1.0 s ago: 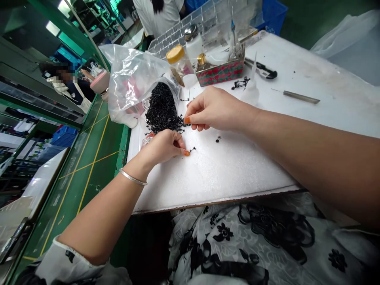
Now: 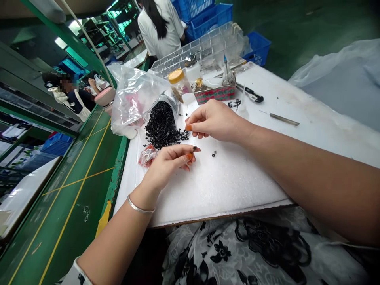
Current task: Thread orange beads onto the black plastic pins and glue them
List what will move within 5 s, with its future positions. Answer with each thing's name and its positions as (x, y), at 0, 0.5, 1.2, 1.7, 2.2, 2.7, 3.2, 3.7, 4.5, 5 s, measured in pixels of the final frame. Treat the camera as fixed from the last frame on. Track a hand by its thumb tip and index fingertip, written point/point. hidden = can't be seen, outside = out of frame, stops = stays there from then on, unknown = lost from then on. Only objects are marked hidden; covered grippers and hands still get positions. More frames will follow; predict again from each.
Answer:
black plastic pin: (195, 149) (202, 155) (203, 161) (200, 162) (205, 158) (211, 154) (213, 154) stops
left hand: (194, 156)/(197, 151) (207, 151)/(205, 154) (204, 158)/(205, 154) (202, 163)/(208, 161) (204, 157)/(205, 157) (211, 152)/(209, 156) (212, 153)/(211, 156) (213, 155)/(210, 154) (216, 157)/(213, 154) (218, 154)/(212, 155)
right hand: (189, 129)/(187, 133) (191, 128)/(188, 132) (190, 128)/(190, 134) (189, 127)/(189, 133) (193, 128)/(189, 133) (195, 127)/(190, 131) (195, 125)/(190, 129) stops

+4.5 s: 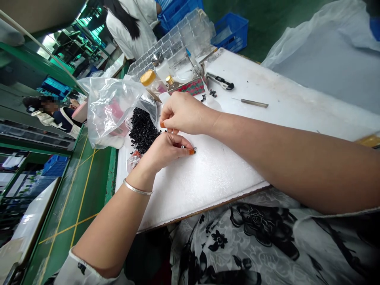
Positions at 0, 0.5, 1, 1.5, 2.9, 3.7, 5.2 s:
black plastic pin: (194, 151) (194, 150) (194, 151) hidden (152, 142) (144, 138) (150, 136)
left hand: (195, 152)/(193, 150) (196, 150)/(193, 151) (196, 149)/(192, 150) (189, 151)/(194, 152) (150, 142)/(158, 140) (145, 140)/(151, 140) (150, 140)/(160, 137)
right hand: (169, 123)/(163, 128) (168, 124)/(163, 128) (169, 124)/(162, 128) (167, 122)/(163, 126) (151, 135)/(149, 137) (145, 135)/(143, 129) (150, 128)/(153, 134)

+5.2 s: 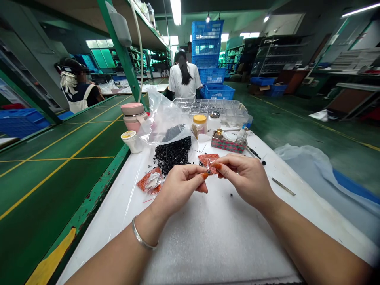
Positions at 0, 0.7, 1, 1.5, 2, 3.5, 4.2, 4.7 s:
black plastic pin: (208, 170) (209, 168) (207, 167) (206, 164) (207, 164) (209, 167) (207, 169) (202, 165)
left hand: (211, 174)/(214, 176) (207, 172)/(210, 168) (202, 164)/(205, 161) (201, 165)/(206, 161) (202, 166)/(206, 162) (203, 167)/(203, 164) (203, 169)/(204, 166) (198, 168)/(197, 164)
right hand: (216, 165)/(212, 170) (212, 169)/(209, 167) (212, 167)/(212, 165) (213, 165)/(212, 163) (215, 164)/(211, 162) (217, 164)/(218, 173) (214, 167)/(218, 178) (276, 157)/(280, 139)

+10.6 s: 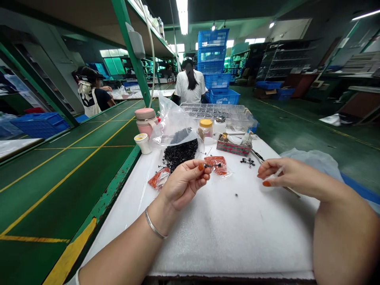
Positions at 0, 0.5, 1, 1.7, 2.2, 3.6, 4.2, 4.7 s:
black plastic pin: (213, 165) (160, 130) (156, 130) (170, 138) (172, 140) (178, 145) (187, 154) (202, 166)
left hand: (208, 168)/(205, 165) (151, 137)/(149, 131) (149, 137)/(147, 134) (163, 143)/(161, 141) (164, 144)/(163, 141) (171, 147)/(169, 145) (187, 156)/(185, 152) (201, 167)/(200, 165)

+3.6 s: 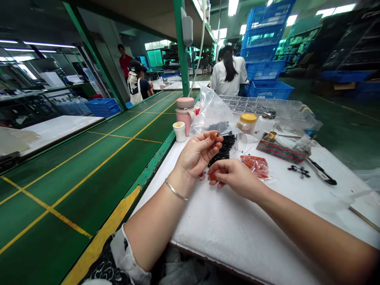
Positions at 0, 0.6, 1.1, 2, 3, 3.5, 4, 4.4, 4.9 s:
black plastic pin: (224, 135) (234, 146) (248, 162) (269, 191) (268, 191) (267, 190) (267, 189) (266, 187) (266, 185)
left hand: (216, 137)/(216, 134) (234, 148)/(232, 145) (247, 163)/(246, 161) (260, 186)/(261, 185) (256, 187)/(260, 184) (256, 186)/(259, 183) (256, 184)/(258, 182) (252, 183)/(257, 180) (253, 182)/(256, 179)
right hand: (213, 176)/(209, 177) (246, 175)/(240, 171) (270, 168)/(266, 167) (260, 173)/(260, 181) (261, 175)/(262, 182) (259, 174)/(262, 180) (259, 174)/(262, 180) (257, 174)/(261, 179) (256, 173)/(261, 175)

